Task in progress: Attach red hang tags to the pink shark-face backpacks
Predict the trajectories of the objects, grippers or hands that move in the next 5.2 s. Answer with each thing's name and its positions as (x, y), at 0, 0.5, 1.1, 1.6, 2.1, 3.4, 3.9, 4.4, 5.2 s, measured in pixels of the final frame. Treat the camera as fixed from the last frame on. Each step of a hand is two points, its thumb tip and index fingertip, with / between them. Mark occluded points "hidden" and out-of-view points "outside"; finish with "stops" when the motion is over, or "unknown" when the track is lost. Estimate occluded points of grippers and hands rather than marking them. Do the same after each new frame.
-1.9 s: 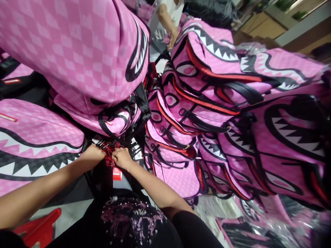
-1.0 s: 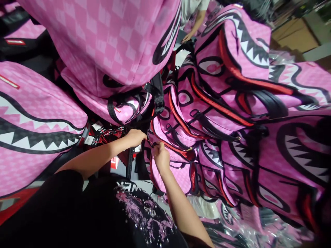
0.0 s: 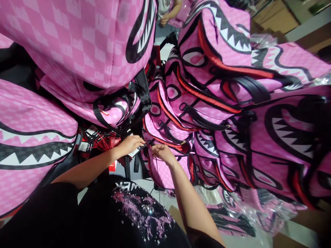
red and black hang tag with white label: (133, 152) (138, 157) (142, 157) (140, 159) hidden hidden hidden hidden hidden
left hand: (142, 143)/(145, 144) (147, 148)/(150, 147) (146, 149)/(147, 152) stops

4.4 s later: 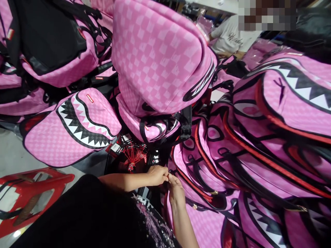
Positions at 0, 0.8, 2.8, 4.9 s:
left hand: (167, 178)/(167, 178) (168, 178)/(167, 178) (146, 154)/(147, 157) (181, 165)/(184, 159)

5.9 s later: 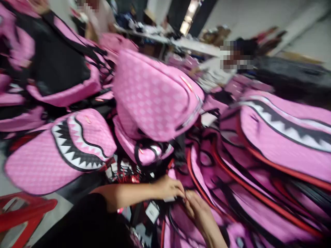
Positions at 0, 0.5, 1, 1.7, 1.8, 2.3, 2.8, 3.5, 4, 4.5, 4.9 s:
left hand: (186, 198)/(184, 198) (181, 197)/(180, 198) (177, 195)/(178, 200) (177, 196)/(176, 200) (177, 196)/(175, 200) (176, 198)/(175, 201) (176, 196)/(178, 198) (179, 197)/(180, 201) (180, 197)/(182, 201) stops
right hand: (185, 192)/(187, 200) (186, 192)/(183, 197) (186, 192)/(184, 198) (184, 194)/(182, 198) (184, 194)/(182, 199) (183, 195)/(182, 201) (186, 196)/(184, 202) (190, 198)/(188, 203) stops

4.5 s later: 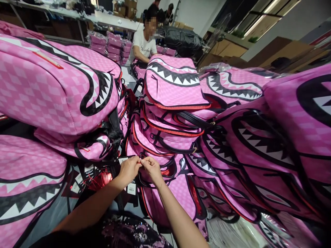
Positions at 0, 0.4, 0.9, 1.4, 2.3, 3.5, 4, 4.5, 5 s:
red and black hang tag with white label: hidden hidden hidden hidden hidden hidden (119, 190) (127, 171) hidden
left hand: (138, 163)/(139, 164) (138, 163)/(140, 164) (140, 164)/(141, 164) (139, 166)/(140, 166) (137, 165)/(140, 161) (99, 202)/(104, 193) (117, 180)/(121, 176) (133, 150)/(134, 151) (144, 135)/(150, 134)
right hand: (142, 160)/(143, 163) (142, 159)/(143, 163) (140, 161)/(144, 164) (139, 161)/(143, 164) (140, 160)/(144, 163) (110, 191)/(108, 192) (123, 176)/(122, 181) (147, 145)/(145, 138) (159, 138)/(156, 134)

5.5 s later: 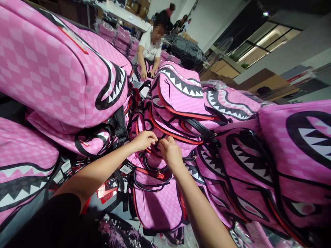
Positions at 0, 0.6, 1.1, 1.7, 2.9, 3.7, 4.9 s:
red and black hang tag with white label: hidden (144, 161) (157, 152) (149, 152) (141, 158) (147, 160) (143, 157)
left hand: (154, 140)/(158, 142) (144, 151)/(151, 146) (163, 146)/(165, 147) (157, 146)/(158, 146) (155, 147)/(155, 149) (162, 148)/(157, 146) (156, 152)/(155, 152)
right hand: (160, 142)/(159, 144) (171, 140)/(172, 143) (166, 141)/(163, 142) (163, 145)/(161, 148) (160, 146)/(159, 149) (161, 146)/(162, 146) (157, 149)/(160, 147)

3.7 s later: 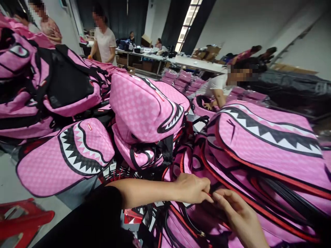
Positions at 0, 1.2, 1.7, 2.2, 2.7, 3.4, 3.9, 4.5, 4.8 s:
red and black hang tag with white label: (187, 205) (182, 197) (183, 200) (187, 204) (187, 199) (186, 193) stops
red and black hang tag with white label: hidden hidden hidden hidden hidden hidden (135, 207) (178, 193) (204, 168)
left hand: (215, 198)/(207, 192) (204, 198)/(202, 197) (206, 195)/(206, 195) (207, 193)/(209, 192) (203, 192)/(207, 189) (115, 197)/(118, 193) (115, 194)/(116, 193) (184, 182)/(187, 184) (201, 161)/(209, 157)
right hand: (213, 194)/(214, 196) (207, 194)/(212, 195) (209, 193)/(215, 195) (210, 194)/(216, 195) (210, 192)/(213, 191) (128, 187)/(127, 188) (144, 206)/(142, 206) (212, 182)/(207, 179) (229, 161)/(230, 160)

